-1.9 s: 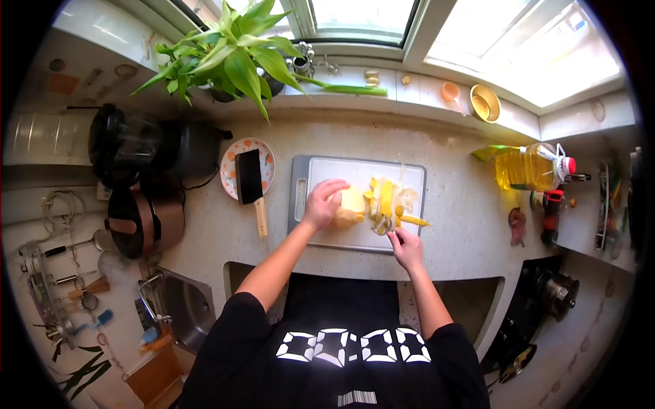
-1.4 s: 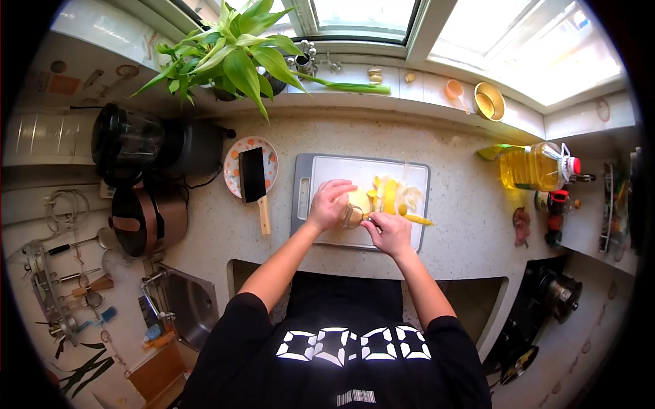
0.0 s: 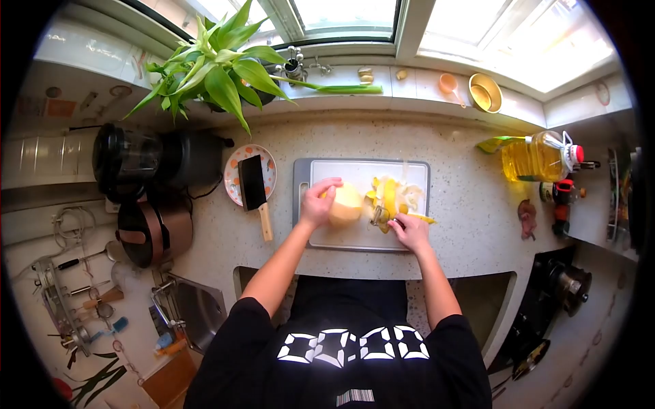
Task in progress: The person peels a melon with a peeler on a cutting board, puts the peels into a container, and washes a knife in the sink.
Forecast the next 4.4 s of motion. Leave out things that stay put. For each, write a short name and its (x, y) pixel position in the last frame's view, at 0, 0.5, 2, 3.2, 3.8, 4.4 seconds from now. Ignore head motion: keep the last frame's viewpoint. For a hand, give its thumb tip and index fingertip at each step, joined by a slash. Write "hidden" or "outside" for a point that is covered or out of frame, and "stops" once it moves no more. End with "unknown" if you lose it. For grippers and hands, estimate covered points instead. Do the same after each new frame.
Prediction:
metal Y-shaped peeler: (386, 219) (370, 208) (407, 202) (376, 210) (352, 200) (340, 205)
left hand: (333, 187)/(339, 184) (336, 185)/(340, 179) (327, 184)/(333, 179) (317, 182)/(325, 178) stops
right hand: (389, 223)/(395, 222) (372, 214)/(381, 217) (402, 212)/(409, 208) (378, 213)/(386, 219) (354, 200)/(365, 209) (346, 208)/(353, 208)

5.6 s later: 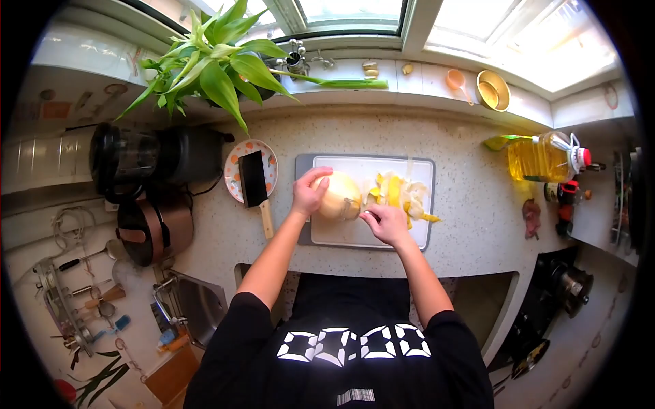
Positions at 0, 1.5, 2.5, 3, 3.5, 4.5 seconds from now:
metal Y-shaped peeler: (358, 210) (390, 213) (389, 209) (370, 197) (365, 188) (345, 196)
left hand: (326, 179)/(330, 173) (342, 218)/(335, 177) stops
right hand: (360, 215)/(368, 216) (394, 213)/(401, 217) (394, 211)/(399, 217) (372, 199)/(381, 211) (369, 188)/(375, 202) (351, 197)/(367, 202)

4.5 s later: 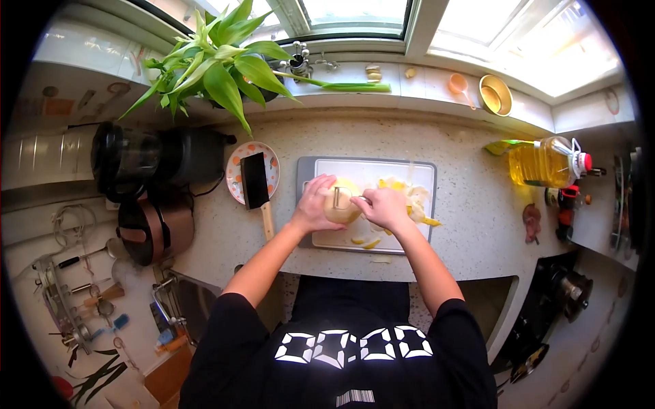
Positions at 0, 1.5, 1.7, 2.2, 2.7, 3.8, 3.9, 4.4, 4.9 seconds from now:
pale yellow melon: (342, 201) (345, 203) (344, 204) (345, 202) (346, 207) (338, 200) (342, 202) (356, 200) (357, 197)
metal Y-shaped peeler: (347, 199) (388, 209) (350, 205) (388, 207) (360, 187) (375, 195) (374, 192) (384, 204) (385, 207)
left hand: (344, 224)/(335, 180) (347, 226)/(337, 183) (347, 225)/(338, 182) (348, 226)/(338, 183) (350, 227)/(339, 184) (348, 217)/(312, 180) (351, 221)/(321, 177) (355, 222)/(350, 178) (354, 220)/(354, 178)
right hand: (352, 200)/(368, 206) (393, 213)/(404, 219) (356, 206)/(371, 210) (392, 207)/(407, 213) (354, 204)/(365, 191) (379, 199)/(386, 206) (377, 197)/(386, 201) (388, 207)/(396, 209) (390, 210)/(399, 209)

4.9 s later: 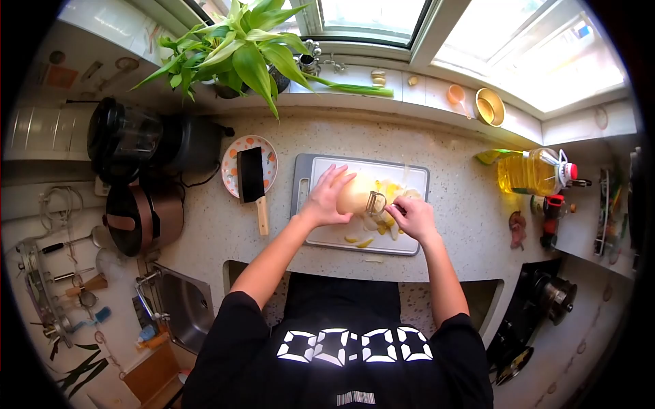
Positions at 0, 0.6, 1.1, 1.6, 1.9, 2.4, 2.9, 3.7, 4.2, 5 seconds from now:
metal Y-shaped peeler: (383, 206) (358, 196) (393, 199) (352, 202) (362, 205) (380, 206) (379, 206) (399, 215) (404, 223) (420, 225)
left hand: (351, 217)/(354, 175) (351, 210)/(355, 169) (351, 211)/(355, 170) (354, 210)/(354, 170) (355, 212)/(360, 173) (350, 210)/(358, 172) (348, 211)/(359, 172) (364, 210)/(373, 187) (374, 196)/(377, 189) (378, 235)/(379, 223)
right hand: (387, 208)/(395, 208) (363, 198)/(379, 201) (395, 200)/(406, 204) (356, 208)/(373, 210) (366, 211)/(383, 212) (381, 211)/(395, 213) (380, 211)/(391, 210) (399, 219)/(405, 222) (402, 229)/(405, 232) (413, 235)/(417, 234)

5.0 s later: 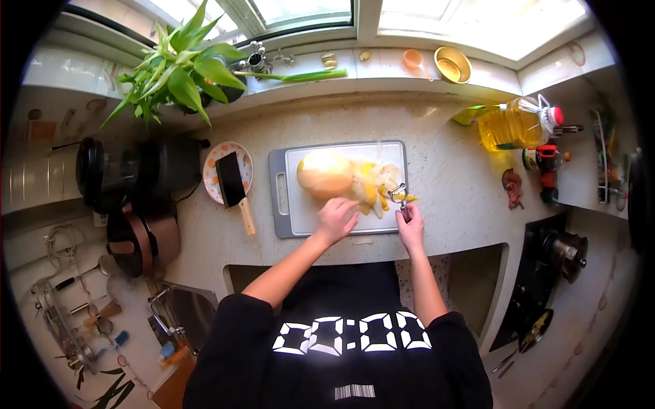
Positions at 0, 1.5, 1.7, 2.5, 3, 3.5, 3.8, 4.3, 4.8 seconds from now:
pale yellow melon: (325, 174) (325, 176) (326, 172) (310, 156) (321, 164) stops
metal Y-shaped peeler: (402, 199) (360, 243) (368, 236) (392, 193) (431, 201) stops
left hand: (357, 216)/(356, 204) (348, 193)/(351, 168) (339, 189)/(342, 159) (329, 157)/(311, 137) (363, 193)/(357, 167) (367, 200)/(352, 173) (365, 200)/(349, 174) (363, 203)/(341, 182) (372, 191)/(344, 173)
right hand: (397, 211)/(402, 209) (370, 245)/(370, 239) (371, 241)/(374, 234) (390, 203)/(395, 199) (425, 208)/(431, 206) (414, 194)/(428, 182) (375, 160)/(385, 144) (377, 185)/(376, 174) (367, 215)/(378, 171)

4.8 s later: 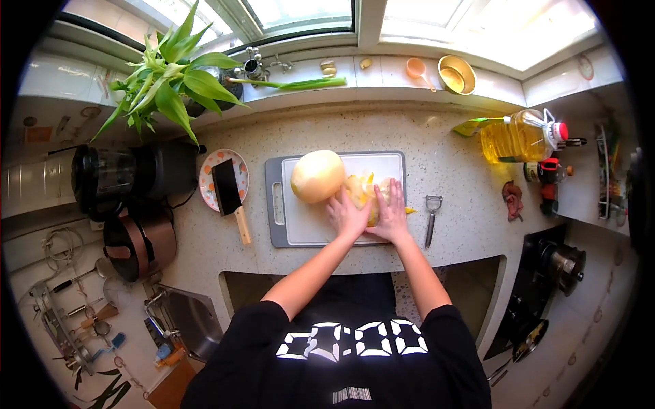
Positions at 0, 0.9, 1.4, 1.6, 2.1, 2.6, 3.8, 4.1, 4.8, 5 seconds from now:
bunch of yellow melon peels: (366, 199) (366, 195) (368, 216) (381, 231) (428, 299) (437, 365) (375, 366) (378, 363) stops
left hand: (369, 203)/(341, 184) (371, 191)/(360, 185) (367, 210)/(369, 203) (382, 228)/(386, 219) (433, 300)/(436, 293) (441, 372)/(439, 366) (384, 374)/(382, 372) (388, 371)/(386, 364) (399, 363)/(395, 357) (410, 357)/(407, 350)
right hand: (364, 227)/(376, 184) (364, 199)/(369, 192) (361, 217)/(371, 208) (377, 234)/(388, 226) (429, 303)/(439, 302) (434, 371)/(439, 373) (377, 368)/(374, 371) (372, 368)/(372, 367) (382, 369)/(381, 366) (399, 362)/(399, 359)

